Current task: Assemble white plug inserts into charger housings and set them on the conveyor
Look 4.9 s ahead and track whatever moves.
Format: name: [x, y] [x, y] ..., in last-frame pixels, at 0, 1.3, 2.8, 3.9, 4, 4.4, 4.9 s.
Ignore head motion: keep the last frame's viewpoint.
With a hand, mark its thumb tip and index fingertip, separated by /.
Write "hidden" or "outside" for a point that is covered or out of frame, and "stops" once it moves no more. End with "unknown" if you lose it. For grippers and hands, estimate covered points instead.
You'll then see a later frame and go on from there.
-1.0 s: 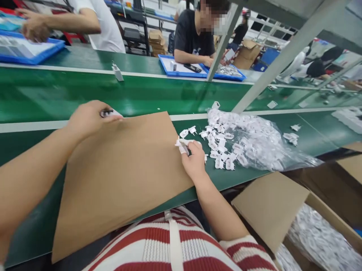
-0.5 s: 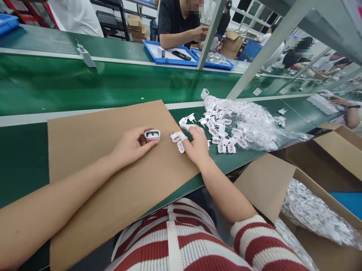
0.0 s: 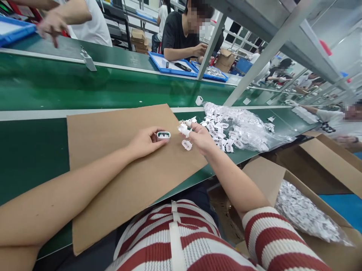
white charger housing: [163, 135] [167, 134] [84, 93] stops
white two-pin plug insert: [183, 129] [165, 133] [79, 86] stops
white charger housing: [199, 100] [199, 100] [170, 95] [163, 135] [163, 135] [162, 135] [165, 128]
white two-pin plug insert: hidden hidden [178, 120] [164, 130] [164, 130] [163, 130] [165, 124]
left hand: [168, 141]/[165, 133] [168, 140]/[158, 142] [166, 100]/[161, 97] [169, 138]/[162, 139] [168, 138]/[158, 142] [165, 140]/[157, 141] [169, 131]/[167, 126]
right hand: [182, 133]/[179, 124] [171, 135]/[164, 135] [177, 122]/[183, 118] [174, 136]/[162, 130] [174, 137]/[162, 130] [171, 138]/[161, 131] [173, 131]/[169, 120]

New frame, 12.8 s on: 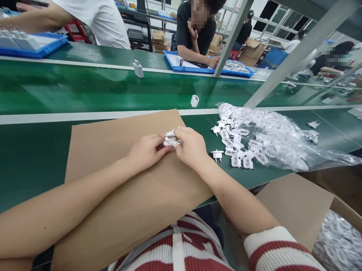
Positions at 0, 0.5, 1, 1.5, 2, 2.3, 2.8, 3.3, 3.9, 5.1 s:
white charger housing: [169, 143] [164, 125] [147, 110] [126, 92] [126, 92] [126, 92] [126, 92] [126, 92] [126, 92] hidden
white two-pin plug insert: [170, 138] [163, 119] [144, 103] [121, 83] [121, 83] [121, 83] [121, 83] [121, 83] [121, 83] hidden
white charger housing: [195, 100] [195, 100] [195, 100] [178, 98] [171, 135] [167, 138] [163, 139] [164, 141] [166, 142] hidden
white two-pin plug insert: [194, 163] [194, 163] [181, 152] [175, 141] [187, 128] [183, 133] [166, 138] [168, 137] [169, 136] hidden
left hand: [173, 146]/[164, 149] [164, 129]/[158, 128] unknown
right hand: [180, 144]/[170, 141] [185, 150]/[181, 132] [180, 162]/[176, 149] [170, 146]/[170, 138] [182, 129]/[183, 122] [180, 135]/[182, 128] [173, 138]/[168, 133] [179, 141]/[170, 135] [179, 143]/[169, 135] [162, 135]/[165, 108]

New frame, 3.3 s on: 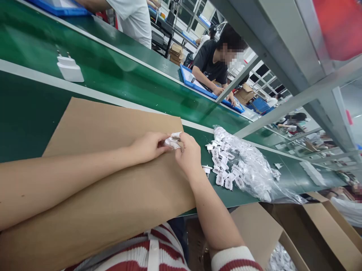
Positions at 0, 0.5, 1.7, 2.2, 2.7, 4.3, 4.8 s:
white charger housing: [169, 143] [180, 146] hidden hidden hidden hidden hidden
left hand: [172, 148]/[173, 142] [173, 148]/[166, 147] unknown
right hand: [179, 147]/[173, 139] [178, 149]/[172, 139] [166, 137]/[177, 114] [165, 141]/[183, 117] [167, 140]/[179, 120] [164, 146]/[173, 138] [163, 146]/[173, 138]

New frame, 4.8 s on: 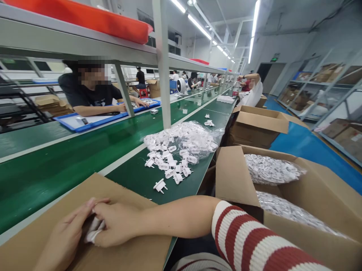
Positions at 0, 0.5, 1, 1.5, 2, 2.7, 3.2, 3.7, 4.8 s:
left hand: [96, 201]/[104, 203] [96, 210]/[109, 212] [98, 221]/[111, 226] [100, 220]/[112, 226] stops
right hand: [89, 248]/[96, 223] [97, 251]/[90, 234] [101, 260]/[89, 242] [105, 256]/[96, 245] [102, 259]/[90, 243] [100, 261]/[90, 244] [98, 262]/[89, 246] stops

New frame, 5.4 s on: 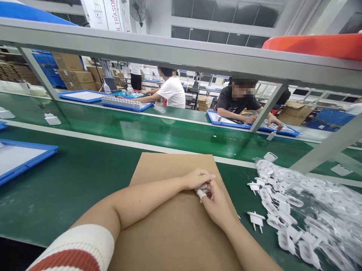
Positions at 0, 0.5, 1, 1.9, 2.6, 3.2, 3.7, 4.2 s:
right hand: [200, 193]/[199, 181] [201, 194]/[199, 181] [201, 194]/[199, 181] [202, 191]/[202, 180] [204, 189]/[204, 180] [205, 189]/[205, 180] [216, 177]/[218, 167] [241, 180]/[247, 170]

